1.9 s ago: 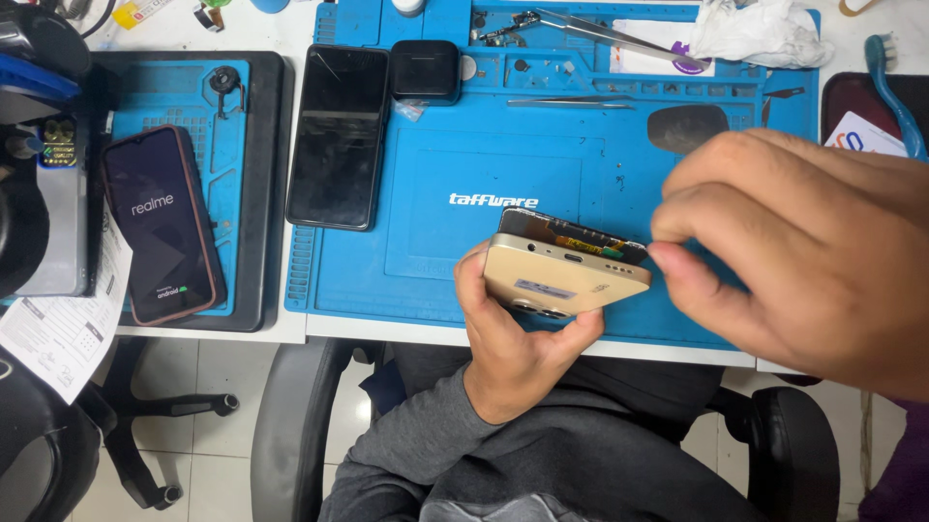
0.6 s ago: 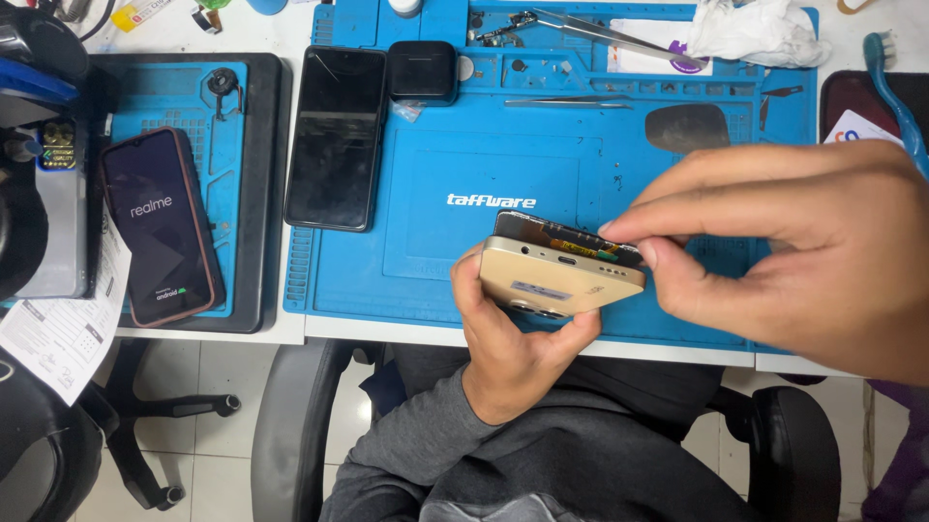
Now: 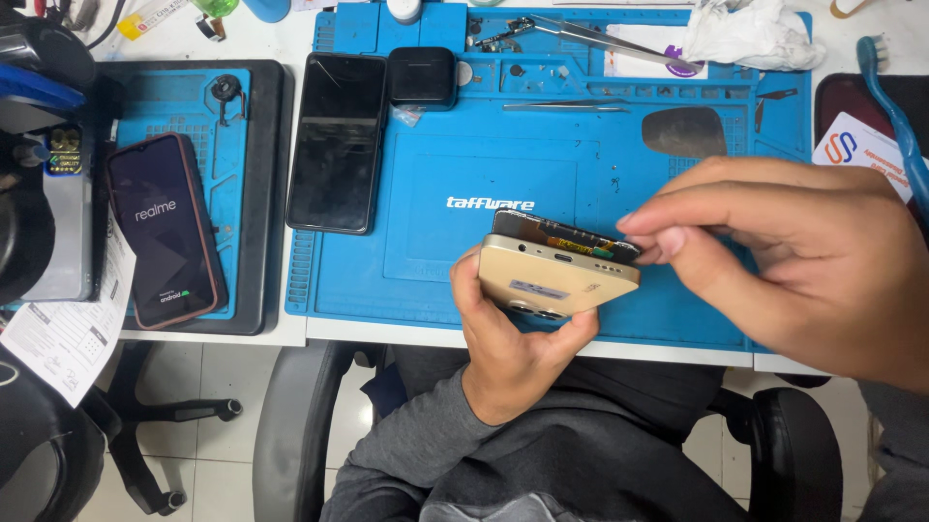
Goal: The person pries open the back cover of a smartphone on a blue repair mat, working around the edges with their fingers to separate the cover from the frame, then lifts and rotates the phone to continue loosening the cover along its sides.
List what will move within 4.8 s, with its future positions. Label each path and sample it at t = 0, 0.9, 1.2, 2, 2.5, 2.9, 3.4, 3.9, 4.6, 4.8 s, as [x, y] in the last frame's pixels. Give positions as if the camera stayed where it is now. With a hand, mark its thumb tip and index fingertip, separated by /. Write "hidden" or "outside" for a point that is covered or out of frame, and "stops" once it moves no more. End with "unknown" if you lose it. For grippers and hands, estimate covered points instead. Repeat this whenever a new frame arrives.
gold smartphone with loose screen: [557, 270] [543, 266] [547, 262] [416, 242] [229, 279] [226, 264] [219, 238] [252, 222] [497, 190] [569, 201]
left hand: [593, 299]/[488, 246] [583, 295]/[473, 247] [585, 295]/[479, 244] [494, 291]/[393, 221] [289, 319]/[255, 245] [294, 317]/[269, 241] [284, 292]/[265, 218] [310, 261]/[301, 196] [552, 251]/[482, 151] [616, 269]/[548, 157]
right hand: [665, 238]/[638, 220] [658, 230]/[657, 228] [651, 233]/[663, 232] [724, 237]/[730, 192] [624, 373]/[586, 262] [574, 312]/[554, 225] [535, 270]/[505, 181] [504, 276]/[484, 284] [596, 270]/[590, 117] [625, 260]/[579, 102]

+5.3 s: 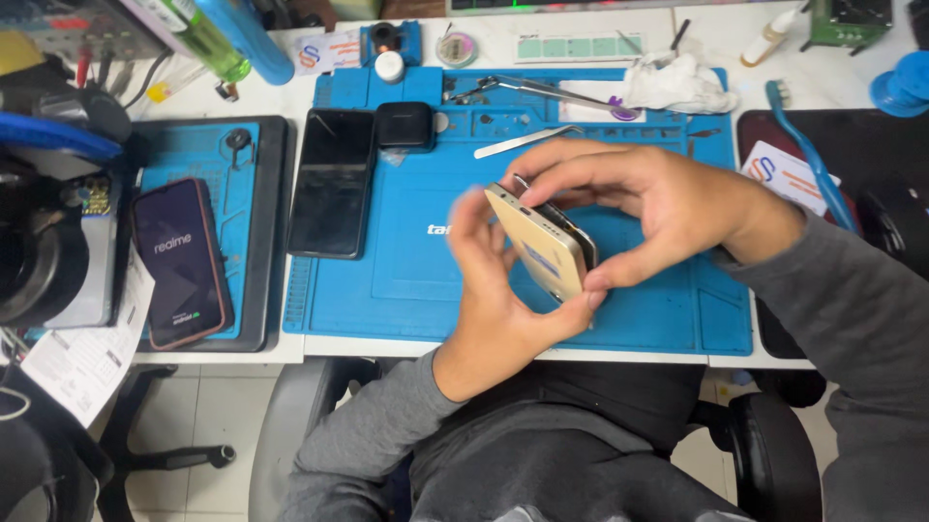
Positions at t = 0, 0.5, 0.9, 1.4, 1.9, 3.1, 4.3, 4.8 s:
gold smartphone with loose screen: [541, 246] [552, 264] [553, 265] [549, 258] [552, 255] [528, 264] stops
left hand: [598, 298]/[492, 196] [612, 304]/[514, 206] [605, 300]/[522, 219] [602, 295]/[516, 219] [583, 287]/[512, 218] [535, 285]/[479, 228] [526, 284]/[471, 231] [520, 278]/[468, 225]
right hand: [598, 281]/[528, 205] [608, 289]/[537, 231] [599, 274]/[543, 231] [591, 203]/[572, 182] [561, 213]/[548, 196] [515, 210]/[503, 199] [517, 210]/[500, 189] [496, 221]/[487, 203]

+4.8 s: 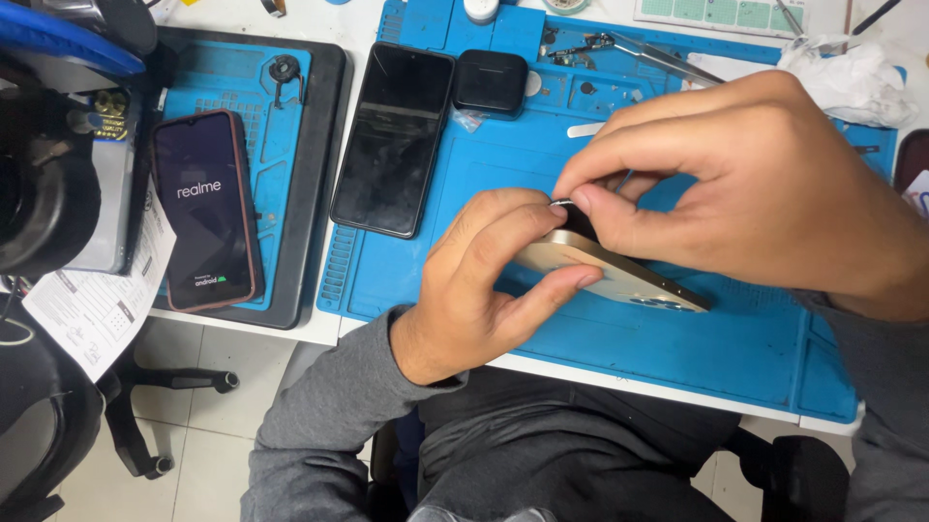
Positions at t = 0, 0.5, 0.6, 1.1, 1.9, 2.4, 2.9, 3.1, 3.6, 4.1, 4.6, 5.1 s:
left hand: [594, 275]/[554, 209] [592, 277]/[548, 209] [591, 276]/[546, 209] [587, 277]/[548, 213] [572, 265]/[522, 211] [558, 269]/[508, 219] [560, 264]/[510, 214] [563, 264]/[514, 221] [562, 267]/[515, 217] stops
right hand: [585, 208]/[577, 185] [599, 205]/[572, 185] [587, 207]/[574, 185] [592, 213]/[575, 193] [572, 202]/[555, 185] [592, 158]/[593, 157] [538, 217]/[529, 196] [543, 216]/[537, 194] [548, 220]/[536, 201] [548, 223]/[533, 203] [573, 195]/[559, 188] [546, 215]/[537, 193]

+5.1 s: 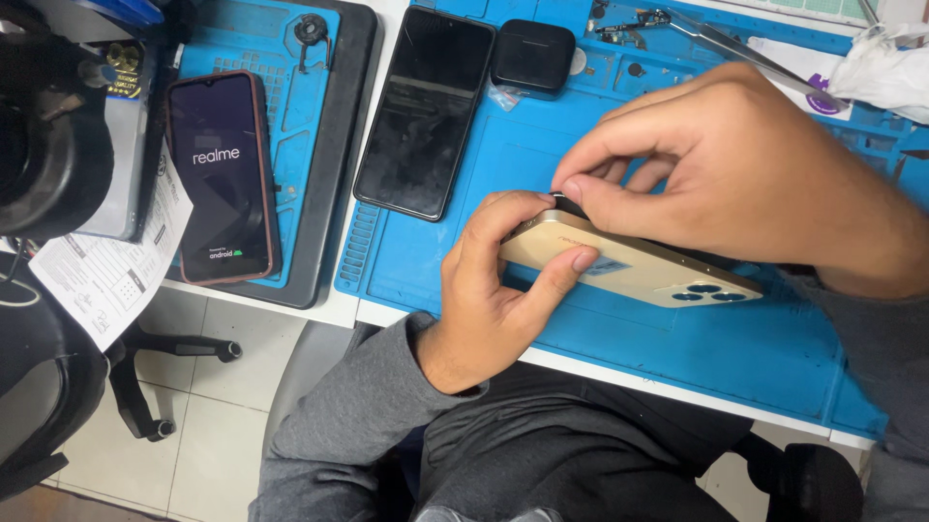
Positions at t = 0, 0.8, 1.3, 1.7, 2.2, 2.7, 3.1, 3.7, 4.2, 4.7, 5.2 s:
gold smartphone with loose screen: [629, 262] [629, 266] [630, 264] [632, 268] [634, 273] [633, 281] [631, 287] [633, 283] [649, 296] [655, 282] [650, 263]
left hand: [589, 257]/[542, 201] [588, 258]/[545, 203] [590, 258]/[544, 202] [592, 263]/[547, 206] [598, 269]/[548, 214] [595, 281]/[544, 232] [588, 292]/[538, 241] [585, 286]/[543, 239] [589, 293]/[554, 249] [582, 276]/[565, 233] [571, 255]/[556, 211]
right hand: [579, 205]/[570, 181] [587, 208]/[570, 188] [585, 204]/[578, 185] [592, 214]/[575, 195] [586, 218]/[575, 198] [595, 233]/[570, 216] [572, 245]/[559, 226] [573, 246]/[558, 224] [600, 254]/[579, 231] [578, 233]/[571, 206] [599, 210]/[572, 195]

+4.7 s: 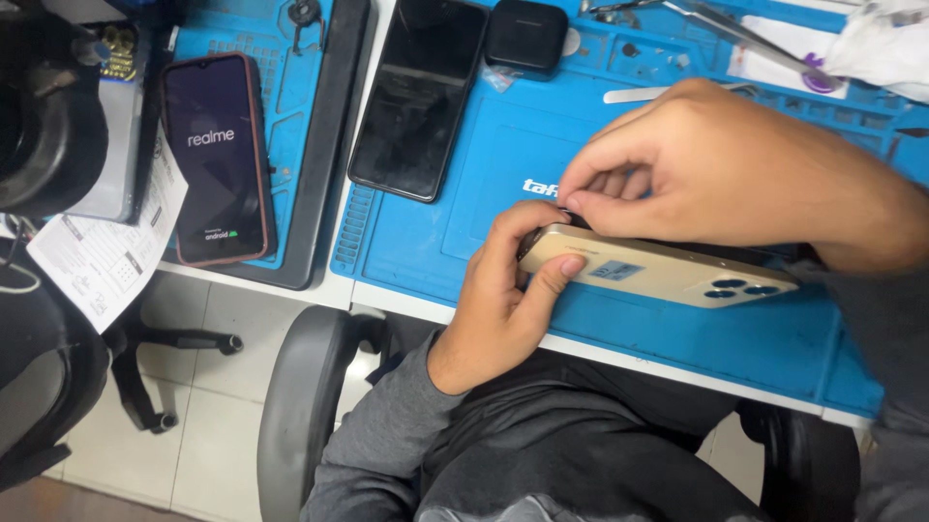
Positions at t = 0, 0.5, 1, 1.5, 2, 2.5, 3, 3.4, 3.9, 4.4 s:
gold smartphone with loose screen: [650, 267] [646, 248] [660, 256] [657, 267] [653, 269] [646, 267] [636, 270] [635, 274] [643, 275] [648, 271]
left hand: [578, 261]/[560, 219] [567, 241]/[552, 197] [577, 258]/[567, 216] [581, 262]/[569, 222] [576, 264]/[561, 223] [563, 261]/[549, 216] [556, 264]/[542, 220] [553, 268]/[540, 221] [558, 272]/[545, 228] [564, 274]/[552, 229]
right hand: [573, 218]/[567, 192] [594, 194]/[568, 181] [643, 186]/[639, 172] [574, 217]/[578, 194] [593, 221]/[576, 205] [581, 218]/[557, 208] [570, 222]/[548, 211] [569, 222]/[548, 212] [584, 230]/[554, 224] [613, 202]/[593, 193]

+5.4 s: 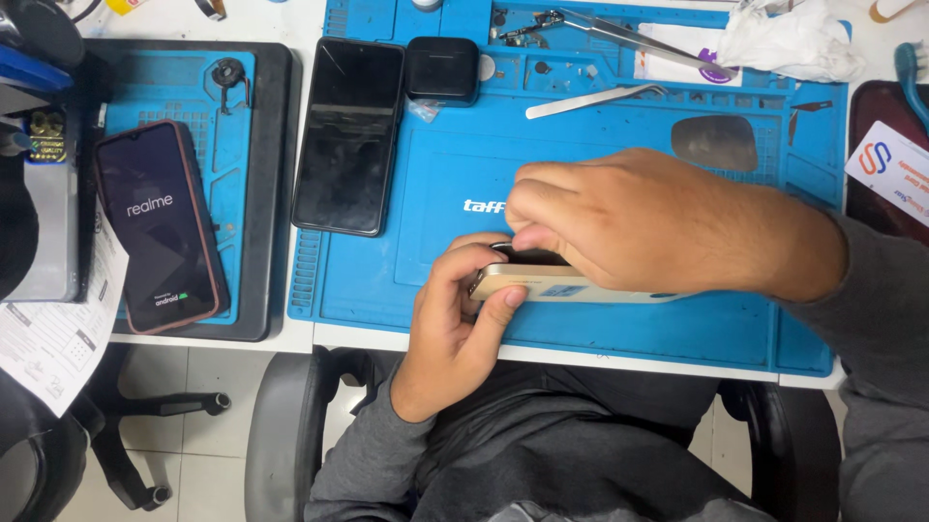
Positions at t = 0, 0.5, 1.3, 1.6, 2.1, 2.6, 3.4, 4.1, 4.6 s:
right hand: [527, 252]/[534, 225] [576, 225]/[574, 217] [590, 225]/[565, 196] [555, 260]/[543, 239] [590, 227]/[593, 219] [567, 223]/[546, 211] [564, 248]/[536, 239] [555, 251]/[527, 240] [554, 248]/[529, 236]

